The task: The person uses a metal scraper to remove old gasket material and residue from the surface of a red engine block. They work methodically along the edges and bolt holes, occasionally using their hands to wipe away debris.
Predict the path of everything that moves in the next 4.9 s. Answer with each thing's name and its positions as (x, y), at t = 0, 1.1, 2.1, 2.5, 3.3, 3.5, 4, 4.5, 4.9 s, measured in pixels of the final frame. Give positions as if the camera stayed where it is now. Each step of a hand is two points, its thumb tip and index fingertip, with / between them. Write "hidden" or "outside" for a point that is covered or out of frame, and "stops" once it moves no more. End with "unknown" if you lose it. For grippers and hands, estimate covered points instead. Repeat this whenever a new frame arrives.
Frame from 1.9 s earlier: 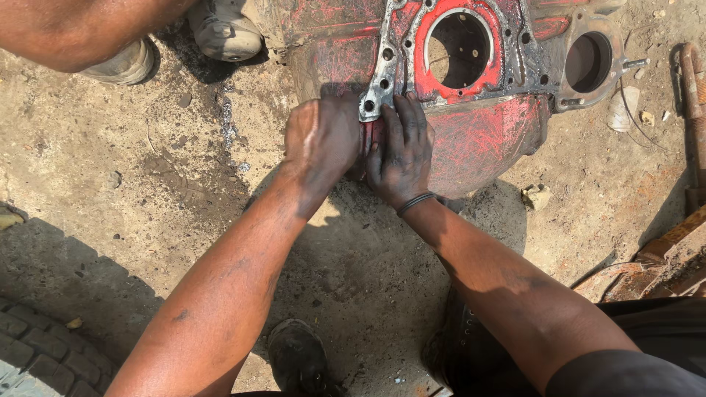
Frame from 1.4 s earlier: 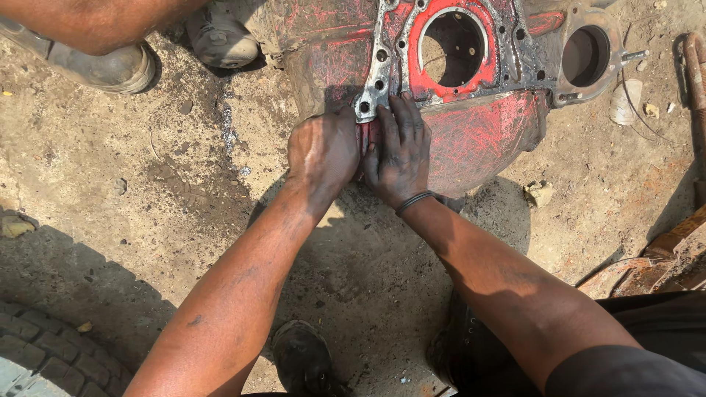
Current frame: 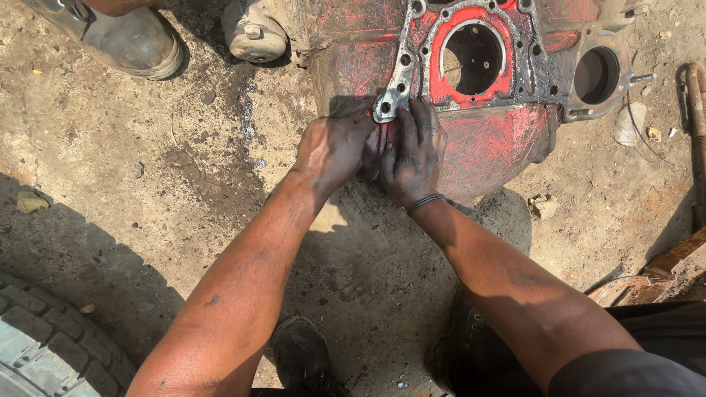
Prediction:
left hand: (355, 134)/(362, 126) (355, 117)/(358, 113) (350, 141)/(357, 135) (344, 134)/(346, 126) (340, 132)/(346, 122) (353, 120)/(351, 112) (349, 138)/(352, 136) (339, 142)/(340, 133) (362, 136)/(355, 144)

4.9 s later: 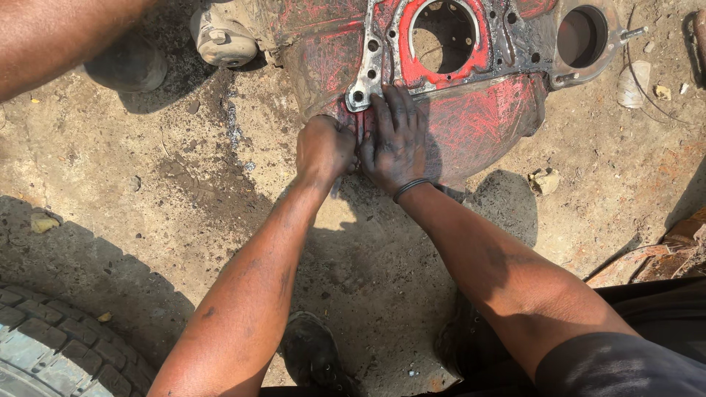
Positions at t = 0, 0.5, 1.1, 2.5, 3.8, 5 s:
left hand: (351, 129)/(346, 138) (335, 117)/(334, 134) (344, 127)/(345, 130) (351, 133)/(350, 129) (339, 116)/(338, 123) (344, 117)/(342, 125)

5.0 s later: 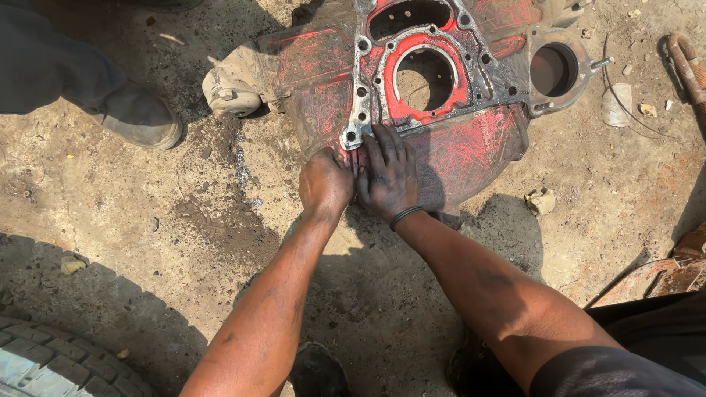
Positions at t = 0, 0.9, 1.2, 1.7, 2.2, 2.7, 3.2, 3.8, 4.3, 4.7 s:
small metal scraper blade: hidden hidden hidden hidden hidden hidden (371, 158) (383, 146) (377, 152) (386, 142)
left hand: (338, 157)/(338, 165) (338, 158)/(340, 163) (350, 168)/(347, 169) (335, 161)/(330, 163) (337, 159)/(336, 164) (369, 151)/(361, 155) (359, 164)/(359, 161) (363, 177)/(327, 143) (369, 177)/(313, 149) (370, 177)/(318, 151)
right hand: (363, 173)/(368, 134) (364, 172)/(367, 133) (365, 169)/(366, 132) (362, 170)/(365, 132) (361, 163)/(364, 130) (377, 181)/(377, 172) (376, 171)/(386, 170) (391, 158)/(392, 141) (383, 162)/(387, 157) (389, 147)/(397, 150)

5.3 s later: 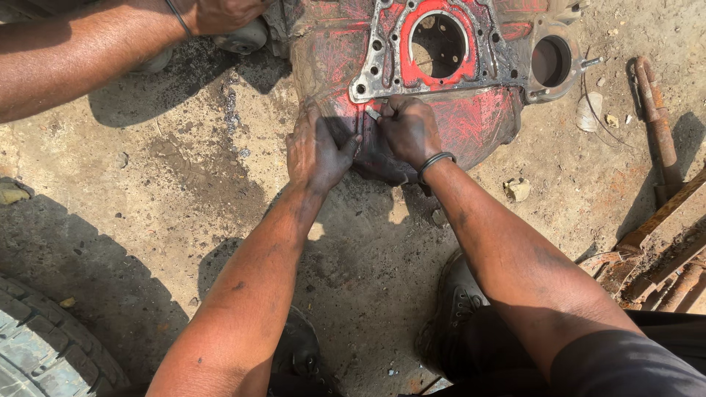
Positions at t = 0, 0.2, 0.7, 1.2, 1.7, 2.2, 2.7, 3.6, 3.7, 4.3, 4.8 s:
small metal scraper blade: (373, 114) (373, 116) (373, 106) (372, 95) (372, 84) (381, 62) (374, 61) (359, 73) (357, 74) (359, 80) (360, 80)
left hand: (360, 140)/(305, 99) (361, 138)/(305, 98) (364, 146)/(306, 95) (366, 151)/(304, 94) (366, 147)/(316, 109) (370, 147)/(310, 98) stops
right hand: (381, 119)/(390, 121) (378, 123)/(387, 126) (362, 93)/(361, 100) (374, 116)/(371, 107) (375, 79)/(384, 74) (385, 54)/(392, 51) (378, 54)/(388, 51) (366, 75)/(377, 77) (367, 64)/(373, 58) (359, 78)/(374, 73) (361, 82)/(367, 76)

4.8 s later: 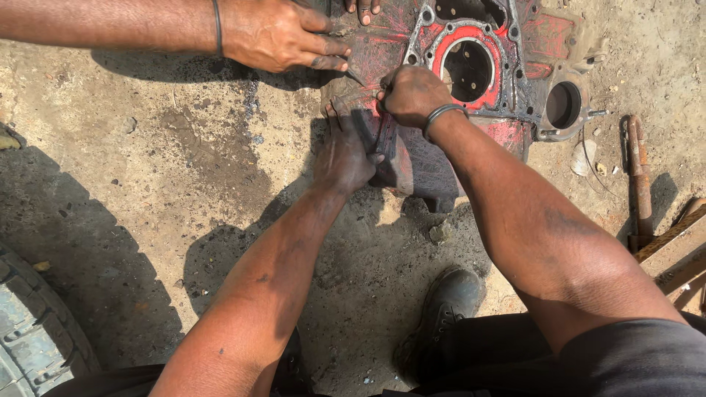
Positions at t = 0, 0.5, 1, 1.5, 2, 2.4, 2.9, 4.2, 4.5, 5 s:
small metal scraper blade: (382, 95) hidden hidden hidden (375, 101) (377, 106) (379, 111) (374, 112) (374, 109) (373, 103)
left hand: (384, 160)/(334, 100) (384, 158)/(334, 100) (385, 158)/(332, 98) (385, 159)/(335, 103) (381, 161)/(337, 108) (384, 160)/(348, 118) (386, 160)/(341, 113) (380, 159)/(342, 123) (372, 151)/(344, 111) (372, 156)/(323, 97)
right hand: (384, 96)/(388, 92) (385, 88)/(397, 84) (385, 86)/(399, 86) (398, 85)/(411, 83) (380, 104)/(390, 109) (382, 106)/(397, 104) (382, 115)/(390, 120) (371, 112)/(379, 123) (363, 107)/(370, 114) (369, 115)/(374, 113)

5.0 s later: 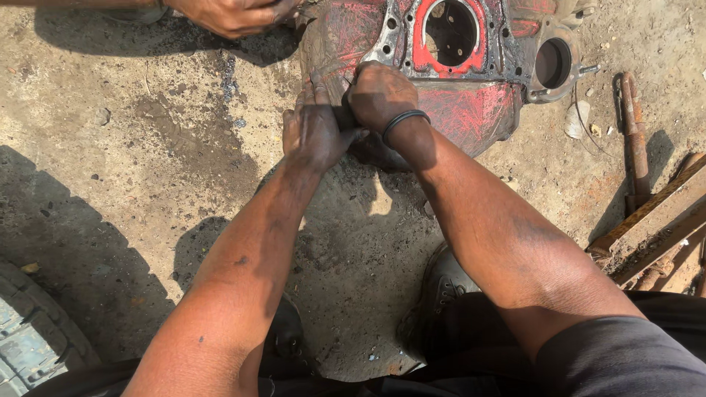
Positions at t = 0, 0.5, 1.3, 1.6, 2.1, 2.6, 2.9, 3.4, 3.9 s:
small metal scraper blade: (361, 76) (359, 68) (347, 75) (356, 78) (366, 75) (376, 71) (383, 68) (391, 47) (402, 16)
left hand: (363, 133)/(307, 73) (365, 131)/(320, 93) (363, 132)/(326, 104) (363, 131)/(324, 100) (353, 129)/(328, 100) (363, 136)/(315, 74) (362, 137)/(312, 80) (362, 135)/(326, 103) (352, 112)/(333, 92)
right hand: (358, 89)/(363, 88) (373, 54)/(377, 67) (353, 79)/(370, 86) (357, 76)/(374, 76) (342, 88)/(356, 87) (387, 69)/(387, 64) (384, 65)/(394, 65) (404, 39)/(406, 28) (406, 45)/(424, 32)

